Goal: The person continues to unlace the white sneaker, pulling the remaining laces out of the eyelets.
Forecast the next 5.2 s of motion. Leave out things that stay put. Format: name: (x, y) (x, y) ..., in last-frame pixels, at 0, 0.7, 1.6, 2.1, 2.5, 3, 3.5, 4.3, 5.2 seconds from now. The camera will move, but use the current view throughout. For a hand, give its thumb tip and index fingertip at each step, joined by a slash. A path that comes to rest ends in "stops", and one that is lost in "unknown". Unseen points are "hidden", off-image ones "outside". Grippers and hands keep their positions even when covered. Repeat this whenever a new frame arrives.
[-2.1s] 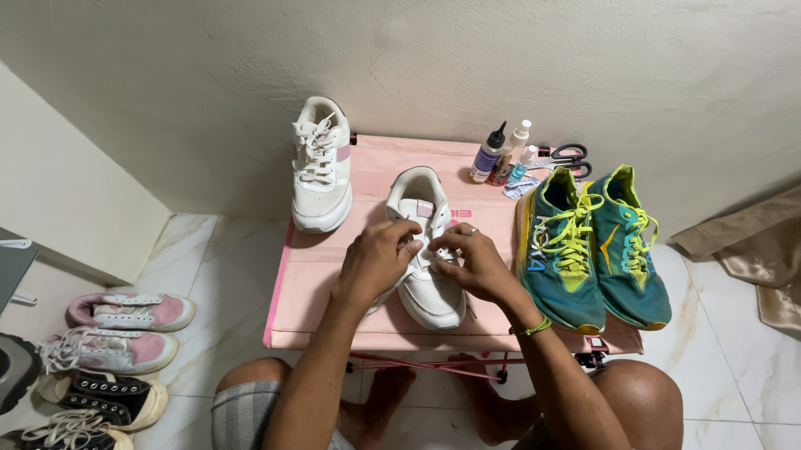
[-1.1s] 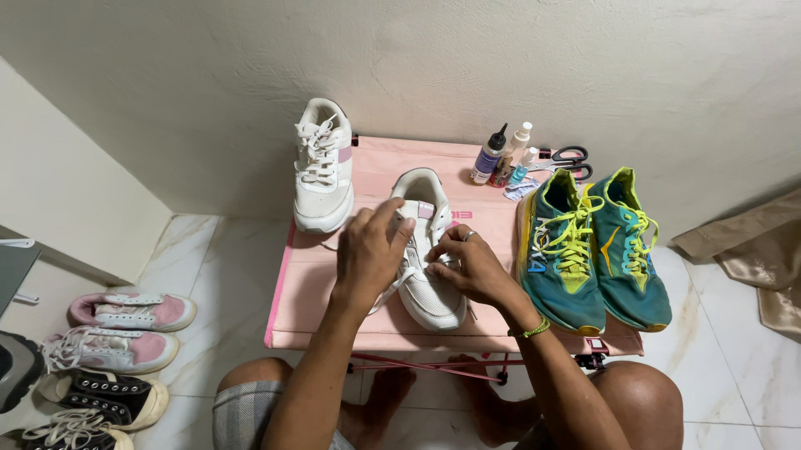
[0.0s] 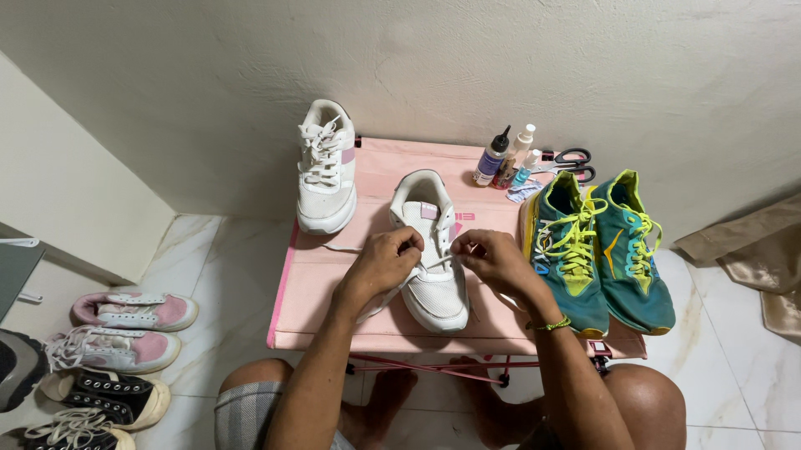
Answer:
white shoelace: (441, 260) (431, 257) (436, 255) (440, 255) (428, 262) (422, 268) (426, 271) (432, 262) (428, 262)
left hand: (415, 252)/(424, 254) (425, 260)/(420, 252) (422, 285)/(417, 256) (420, 274)/(417, 253) (420, 275)/(418, 254) (417, 258)/(419, 251) (419, 278)/(417, 256) (420, 258)/(414, 251) (420, 258)/(414, 251)
right hand: (460, 262)/(455, 253) (437, 256)/(433, 248) (447, 246)/(464, 243) (468, 241)/(478, 237) (432, 261)/(431, 252) (436, 266)/(433, 260) (443, 270)/(439, 259) (447, 244)/(459, 244) (450, 249)/(450, 247)

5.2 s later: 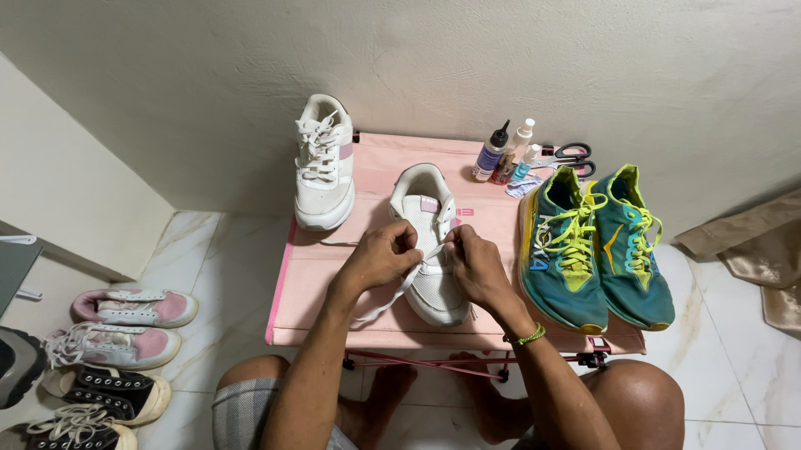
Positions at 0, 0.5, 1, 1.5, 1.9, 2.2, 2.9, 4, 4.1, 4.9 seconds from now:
white shoelace: (427, 259) (425, 263) (426, 257) (413, 265) (412, 259) (407, 258) (410, 250) (426, 247) stops
left hand: (418, 255)/(412, 248) (422, 255)/(416, 248) (424, 263)/(416, 248) (415, 249)/(419, 238) (416, 268)/(410, 248) (404, 249)/(396, 247) (408, 237)/(394, 244) (413, 275)/(385, 249) (411, 277)/(384, 249) (409, 279)/(390, 246)
right hand: (449, 246)/(449, 243) (441, 263)/(435, 254) (437, 260)/(430, 240) (427, 253)/(448, 269) (431, 250)/(437, 260) (431, 247)/(434, 254) (427, 245)/(427, 243) (418, 253)/(431, 256) (424, 248)/(427, 253) (448, 235)/(448, 234)

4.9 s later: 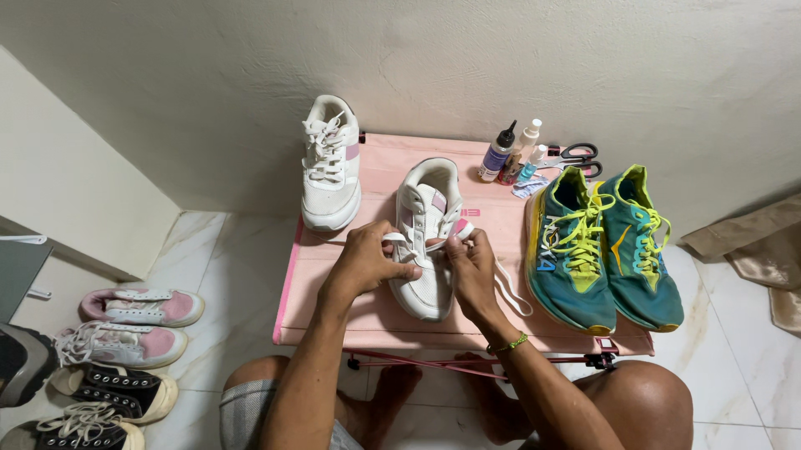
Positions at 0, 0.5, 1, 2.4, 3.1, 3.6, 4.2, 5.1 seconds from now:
left hand: (415, 279)/(396, 246) (418, 280)/(393, 251) (414, 280)/(386, 263) stops
right hand: (455, 235)/(454, 235) (437, 241)/(439, 236) (438, 239)/(436, 242) (419, 263)/(429, 258) (421, 261)/(433, 269) (425, 255)/(432, 264) (420, 264)/(435, 267) (429, 247)/(431, 258)

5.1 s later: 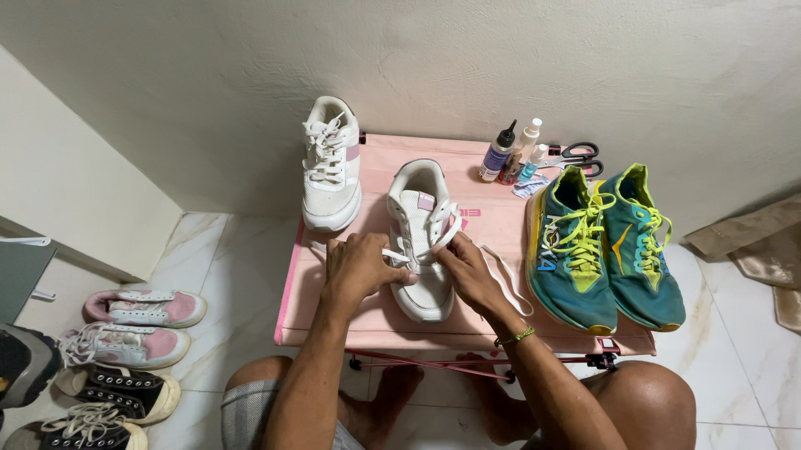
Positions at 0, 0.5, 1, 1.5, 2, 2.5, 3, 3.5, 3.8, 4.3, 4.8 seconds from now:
white shoelace: (437, 246) (434, 243) (443, 241) (443, 243) (438, 248) (433, 247) (435, 248) (435, 246) (441, 243) (448, 236) (456, 233)
left hand: (415, 277)/(388, 264) (413, 284)/(389, 266) (416, 279)/(389, 264) (413, 284)/(392, 253) (412, 225)/(395, 230) (390, 220)/(398, 225) (404, 219)/(403, 237) (419, 238)/(401, 251) (414, 239)/(404, 251) stops
right hand: (428, 246)/(430, 257) (423, 261)/(434, 262) (449, 236)/(443, 242) (442, 238)/(467, 230) (451, 232)/(472, 236) (437, 260)/(425, 250) (443, 247)/(467, 235) (428, 248)/(450, 254) (432, 239)/(433, 238) (447, 234)/(445, 240) (456, 226)/(453, 232)

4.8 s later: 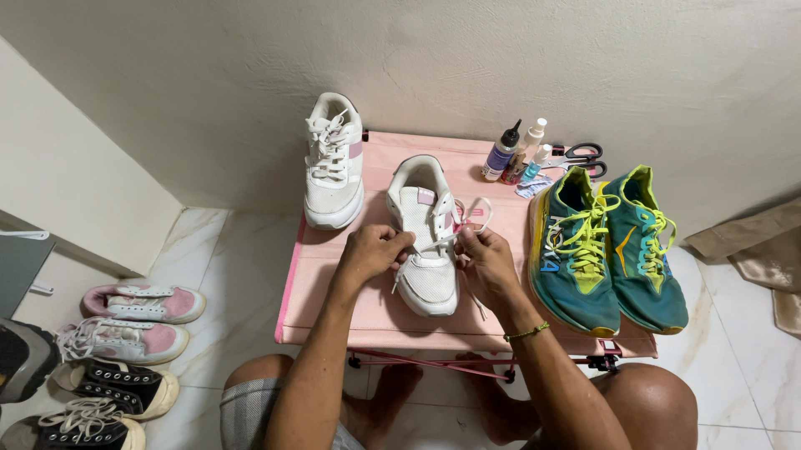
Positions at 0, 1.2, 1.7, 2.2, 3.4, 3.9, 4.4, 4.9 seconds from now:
white shoelace: (461, 234) (455, 238) (456, 238) (450, 235) (478, 259) (480, 242) (488, 224) (467, 231)
left hand: (417, 239)/(408, 251) (408, 245)/(420, 253) (406, 243)/(421, 250) (406, 242)/(421, 252) (423, 257)/(421, 255) (426, 250)/(428, 246) (462, 232)/(465, 232) (448, 214)/(449, 237)
right hand: (460, 227)/(458, 233) (447, 238)/(451, 233) (435, 241)/(437, 245) (462, 228)/(453, 235) (492, 272)/(484, 270) (481, 232)/(482, 225) (500, 219)/(490, 204) (465, 225)/(456, 214)

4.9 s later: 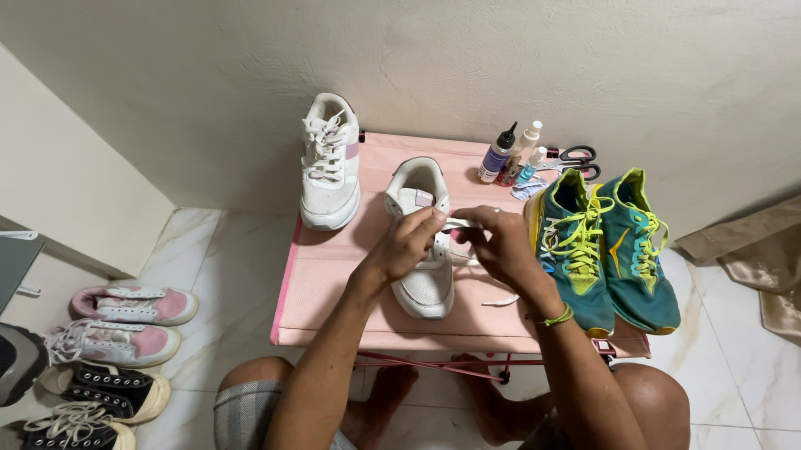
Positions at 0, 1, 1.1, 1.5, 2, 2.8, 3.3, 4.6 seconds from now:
white shoelace: (463, 231) (446, 220) (442, 216) (460, 229) (464, 219) (436, 211) (466, 221) (472, 234)
left hand: (445, 213)/(446, 236) (446, 208)/(448, 195) (446, 209)/(446, 197) (449, 215)/(440, 194) (446, 217)/(444, 204) (439, 205)/(434, 193) (461, 221)/(456, 197) (426, 213)/(432, 190)
right hand: (462, 225)/(452, 214) (449, 222)/(450, 229) (445, 232)/(445, 241) (475, 236)/(467, 228) (474, 230)/(473, 216) (451, 234)/(479, 185) (475, 230)/(474, 211) (484, 245)/(488, 238)

